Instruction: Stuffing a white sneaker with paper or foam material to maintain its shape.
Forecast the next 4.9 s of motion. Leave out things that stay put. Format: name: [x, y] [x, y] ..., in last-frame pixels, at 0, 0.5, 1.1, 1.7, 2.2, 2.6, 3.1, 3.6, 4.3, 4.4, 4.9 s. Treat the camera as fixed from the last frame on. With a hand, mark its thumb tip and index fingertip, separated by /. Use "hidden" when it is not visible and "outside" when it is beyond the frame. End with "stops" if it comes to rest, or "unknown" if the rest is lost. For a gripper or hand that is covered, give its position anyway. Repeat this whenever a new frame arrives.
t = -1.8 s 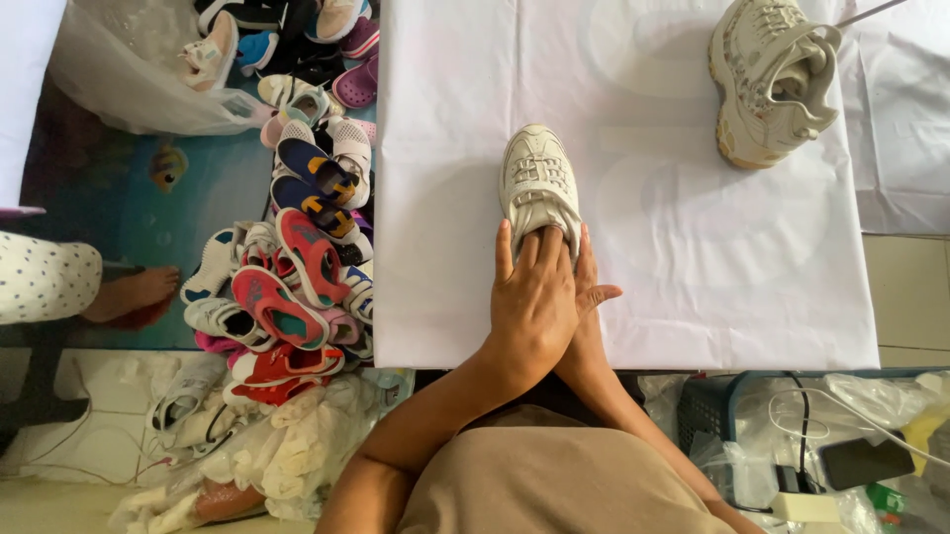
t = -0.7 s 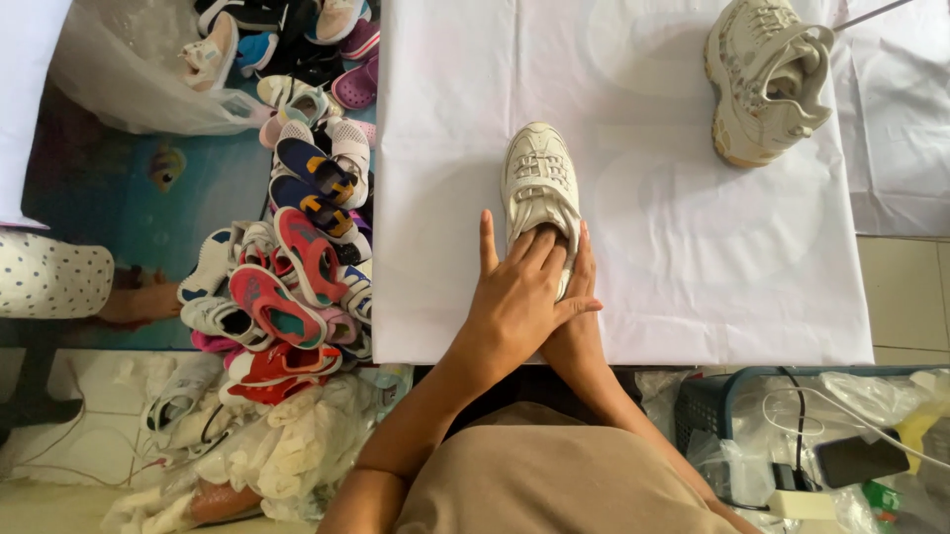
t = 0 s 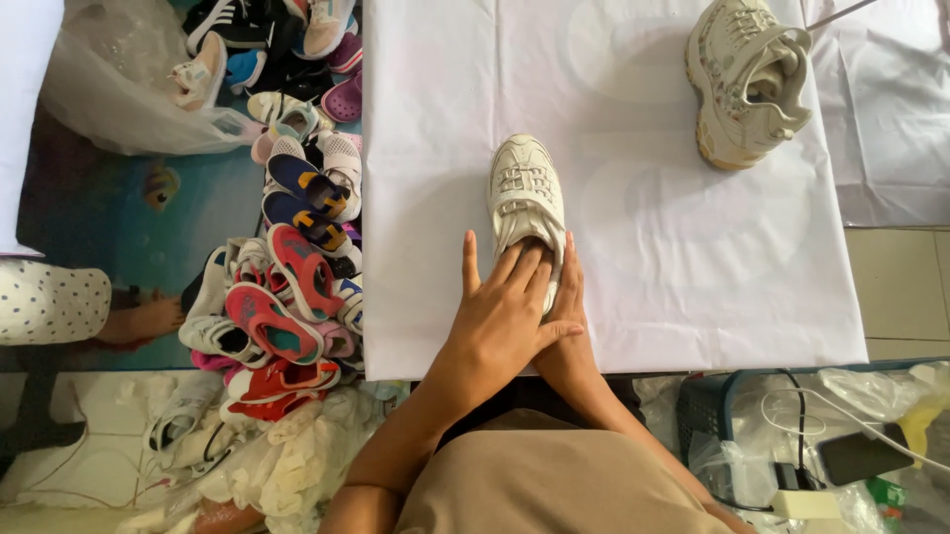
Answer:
left hand: [583, 332]/[546, 259] [611, 316]/[539, 248] [607, 326]/[541, 247] [582, 324]/[531, 257] [574, 294]/[503, 256] [576, 298]/[520, 238] [582, 296]/[543, 244] [582, 301]/[545, 257] [527, 255]/[524, 259] [515, 244]/[515, 256] [523, 240]/[521, 260]
right hand: [512, 299]/[563, 243] [560, 300]/[567, 232] [547, 284]/[570, 233] [516, 287]/[568, 239] [541, 281]/[565, 233] [511, 295]/[569, 242] [511, 296]/[571, 239] [503, 307]/[572, 237] [501, 313]/[571, 239] [498, 309]/[568, 237] [503, 315]/[565, 238]

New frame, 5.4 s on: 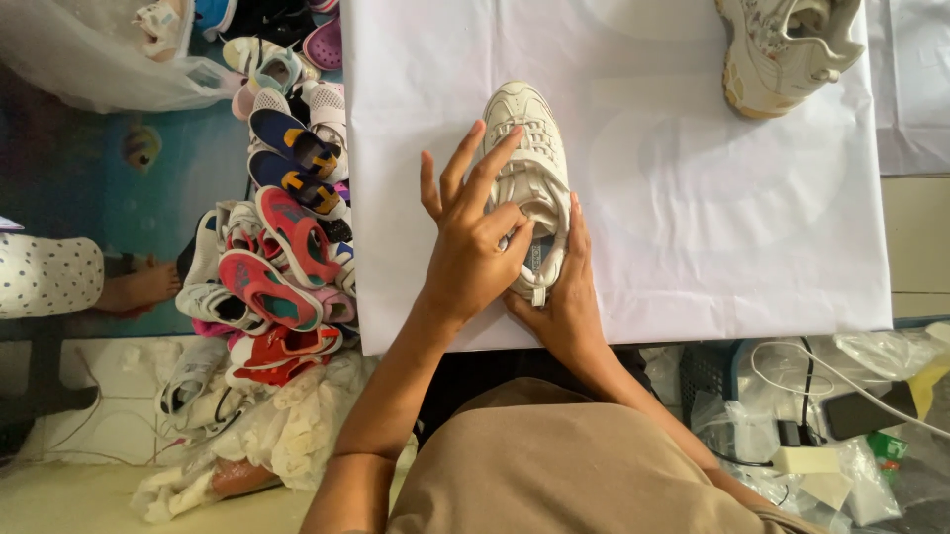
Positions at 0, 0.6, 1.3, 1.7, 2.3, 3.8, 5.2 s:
left hand: [533, 214]/[523, 225] [576, 282]/[530, 215] [573, 245]/[556, 206] [584, 274]/[560, 222] [573, 267]/[570, 210] [573, 266]/[565, 208] [499, 212]/[492, 145]
right hand: [503, 290]/[578, 206] [508, 272]/[574, 205] [504, 282]/[573, 202] [584, 190]/[605, 156] [559, 183]/[565, 183] [579, 206]/[577, 210] [569, 216]/[595, 160]

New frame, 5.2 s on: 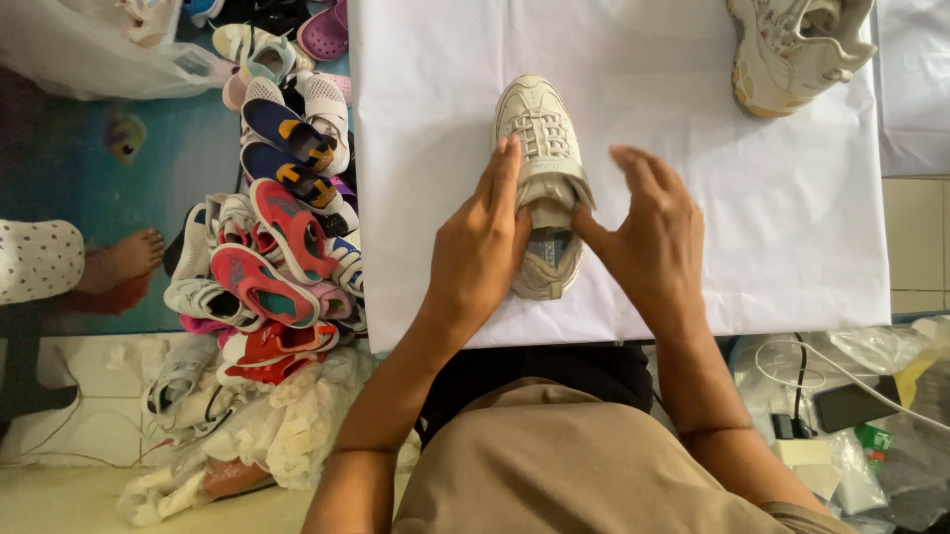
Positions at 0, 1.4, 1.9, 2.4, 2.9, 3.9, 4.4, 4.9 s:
white sneaker with strap: [542, 177] [550, 167] [552, 167] [546, 172] [548, 172] [553, 166] [551, 169] [558, 160]
left hand: [516, 202]/[514, 133] [562, 175]/[561, 184] [554, 202]/[548, 217] [533, 174]/[543, 164] [531, 200]/[534, 191] [540, 199]/[538, 208] [544, 188]/[548, 178] [545, 196]/[553, 185]
right hand: [588, 206]/[616, 149] [568, 204]/[588, 206] [564, 202]/[573, 197] [556, 195]/[573, 205] [560, 202]/[577, 199] [566, 201]/[573, 195] [570, 190]/[579, 175] [574, 203]/[579, 183]

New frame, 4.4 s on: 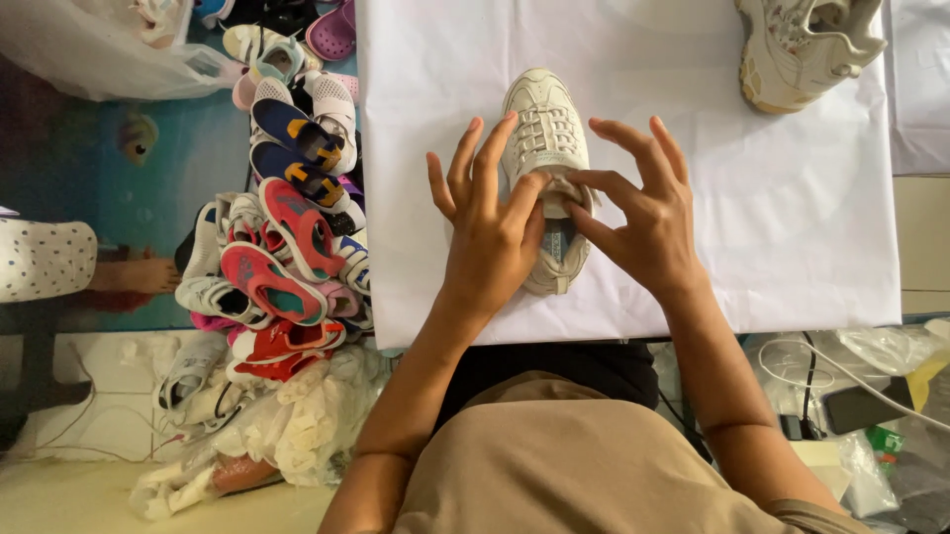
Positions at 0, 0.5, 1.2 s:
white sneaker with strap: [548, 174] [554, 165] [562, 159]
left hand: [541, 192]/[544, 182] [542, 200]/[549, 190] [563, 269]/[561, 214]
right hand: [567, 194]/[576, 179] [571, 208]/[576, 187] [551, 292]/[597, 185]

